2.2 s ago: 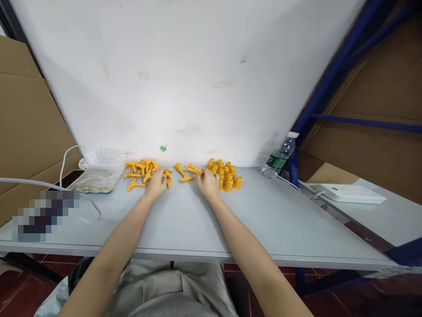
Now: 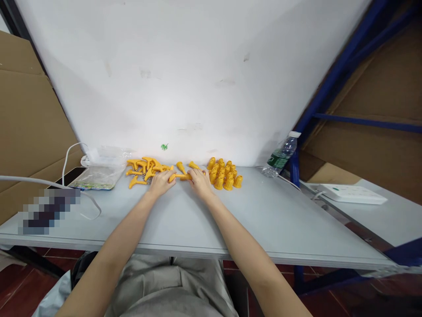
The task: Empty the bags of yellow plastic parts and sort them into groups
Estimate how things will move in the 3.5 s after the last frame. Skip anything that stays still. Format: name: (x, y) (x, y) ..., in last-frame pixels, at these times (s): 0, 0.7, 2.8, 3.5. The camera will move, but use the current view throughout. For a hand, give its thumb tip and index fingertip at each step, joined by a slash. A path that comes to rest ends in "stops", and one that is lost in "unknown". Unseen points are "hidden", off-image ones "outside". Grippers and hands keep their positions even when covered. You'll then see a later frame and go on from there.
yellow plastic part with flared base: (179, 177) (179, 176) (235, 187) (236, 185)
left hand: (172, 178)/(176, 173) (172, 178)/(175, 172) (162, 177)/(163, 170) (165, 175)/(169, 172)
right hand: (189, 177)/(185, 174) (190, 176)/(186, 174) (232, 175)/(235, 172) (185, 181)/(184, 180)

